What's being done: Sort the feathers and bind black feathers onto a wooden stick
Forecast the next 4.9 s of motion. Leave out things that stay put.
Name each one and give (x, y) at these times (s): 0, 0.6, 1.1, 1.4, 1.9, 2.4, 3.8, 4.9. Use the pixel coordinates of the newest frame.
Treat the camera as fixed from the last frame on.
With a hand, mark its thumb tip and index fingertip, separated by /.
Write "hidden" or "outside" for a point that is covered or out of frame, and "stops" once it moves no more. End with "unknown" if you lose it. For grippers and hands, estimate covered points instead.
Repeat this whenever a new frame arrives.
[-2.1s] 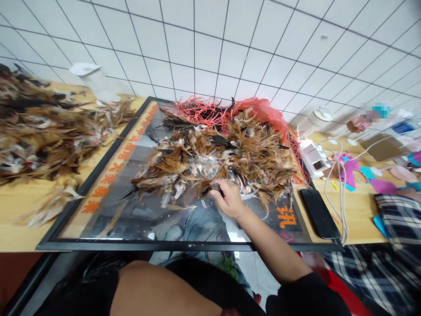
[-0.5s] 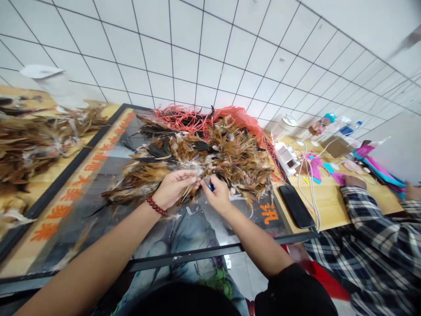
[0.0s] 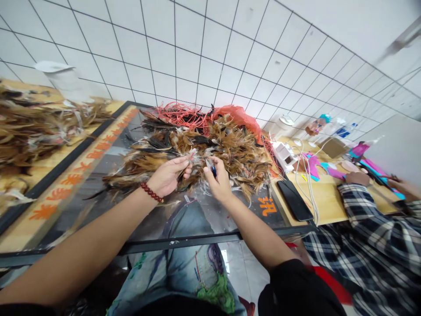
small blue-handled snips: (212, 168) (215, 167) (216, 167) (213, 169) (219, 168) (209, 173) (200, 177) (202, 177)
small bunch of brown feathers: (185, 166) (192, 167) (193, 165) (192, 164) (185, 162) (197, 156) hidden hidden
left hand: (194, 164)/(195, 160) (196, 168)/(197, 163) (199, 165)/(196, 164) (195, 164)/(196, 162) (186, 158)/(183, 149) (210, 156)/(206, 156) (170, 150)/(173, 149) (179, 137)/(172, 137)
right hand: (205, 168)/(208, 159) (205, 167)/(207, 158) (207, 166)/(208, 166) (204, 169)/(204, 167) (211, 165)/(211, 168) (202, 171)/(201, 167) (195, 177)/(196, 178) (196, 176)/(197, 177)

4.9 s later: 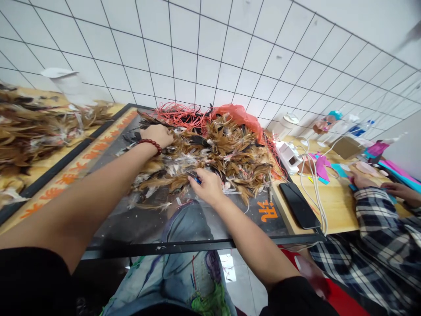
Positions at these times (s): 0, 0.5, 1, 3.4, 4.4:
bunch of broad black feathers: (152, 140) (152, 140) (152, 140) (152, 140) (159, 164)
left hand: (174, 138)/(167, 138) (162, 138)/(162, 134) unknown

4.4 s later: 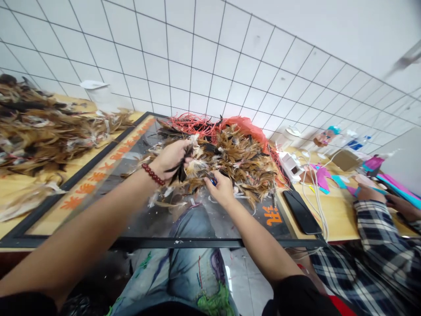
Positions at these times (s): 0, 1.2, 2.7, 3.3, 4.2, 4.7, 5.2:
small blue-handled snips: (212, 179) (224, 175) hidden hidden hidden hidden (212, 179)
bunch of broad black feathers: (180, 167) (184, 191) (180, 135) (259, 168) stops
bunch of long black feathers: (168, 128) (168, 128) (168, 128) (168, 128) (172, 127) (167, 110) (190, 147)
left hand: (192, 143)/(198, 144) (212, 178)/(208, 182) (197, 160)/(197, 161) (216, 146)/(215, 142) (168, 128)/(169, 124) (166, 104)/(161, 102) (193, 140)/(194, 139)
right hand: (206, 179)/(206, 177) (216, 171)/(216, 166) (189, 199)/(193, 198) (190, 203)/(194, 201) (187, 203)/(192, 202) (188, 202)/(191, 200) (203, 177)/(206, 166)

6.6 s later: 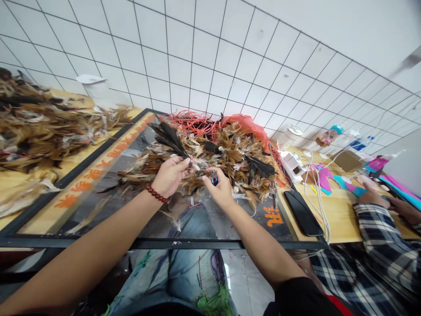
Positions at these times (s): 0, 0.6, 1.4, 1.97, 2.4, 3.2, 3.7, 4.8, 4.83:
bunch of long black feathers: (170, 140) (202, 146) (206, 143) (178, 138) (176, 137) (200, 141) (202, 143) (213, 150) (214, 150)
left hand: (194, 160)/(191, 161) (207, 177)/(203, 174) (206, 173)/(196, 171) (201, 167)/(195, 168) (201, 168)/(193, 167) (205, 174)/(201, 174) (206, 176)/(204, 173) stops
right hand: (203, 177)/(206, 173) (201, 180)/(203, 184) (202, 179)/(203, 175) stops

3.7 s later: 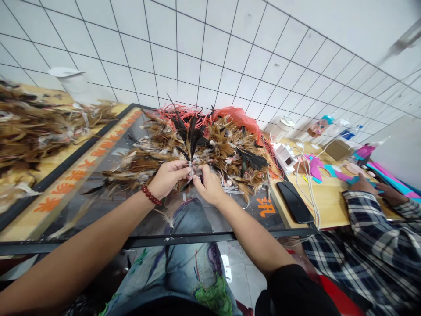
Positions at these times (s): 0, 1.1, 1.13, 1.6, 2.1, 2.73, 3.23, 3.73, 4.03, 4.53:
bunch of long black feathers: (189, 137) (202, 144) (203, 144) (202, 143) (204, 145) (212, 154) (213, 155) (214, 157) (214, 157) (215, 153)
left hand: (196, 171)/(195, 168) (197, 171)/(195, 167) (198, 172)/(196, 167) (196, 170)/(194, 170) (195, 169)/(192, 170) (190, 170)/(195, 171) (190, 170)/(195, 171) (190, 170)/(196, 172) (190, 171)/(196, 172) (186, 165)/(191, 165)
right hand: (194, 176)/(195, 170) (194, 176)/(197, 172) (194, 176)/(197, 172) (193, 176)/(196, 173) (192, 177)/(194, 175) (191, 176)/(194, 178) (191, 177)/(194, 180) (191, 177)/(195, 182) (191, 177)/(194, 183) (195, 175)/(197, 178)

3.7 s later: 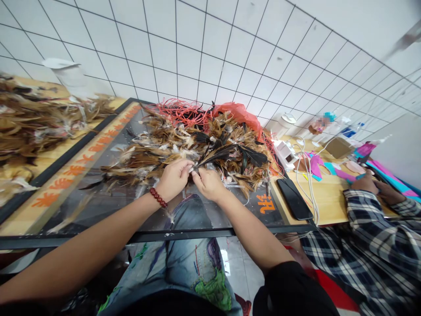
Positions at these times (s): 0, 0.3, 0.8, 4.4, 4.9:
bunch of long black feathers: (214, 154) (215, 154) (215, 150) (243, 139) (243, 139)
small dark brown feather tuft: hidden hidden hidden (155, 116) (178, 112)
left hand: (190, 166)/(196, 168) (190, 168)/(196, 168) (186, 161)/(191, 161) (163, 124)/(153, 120) (178, 115)/(174, 117)

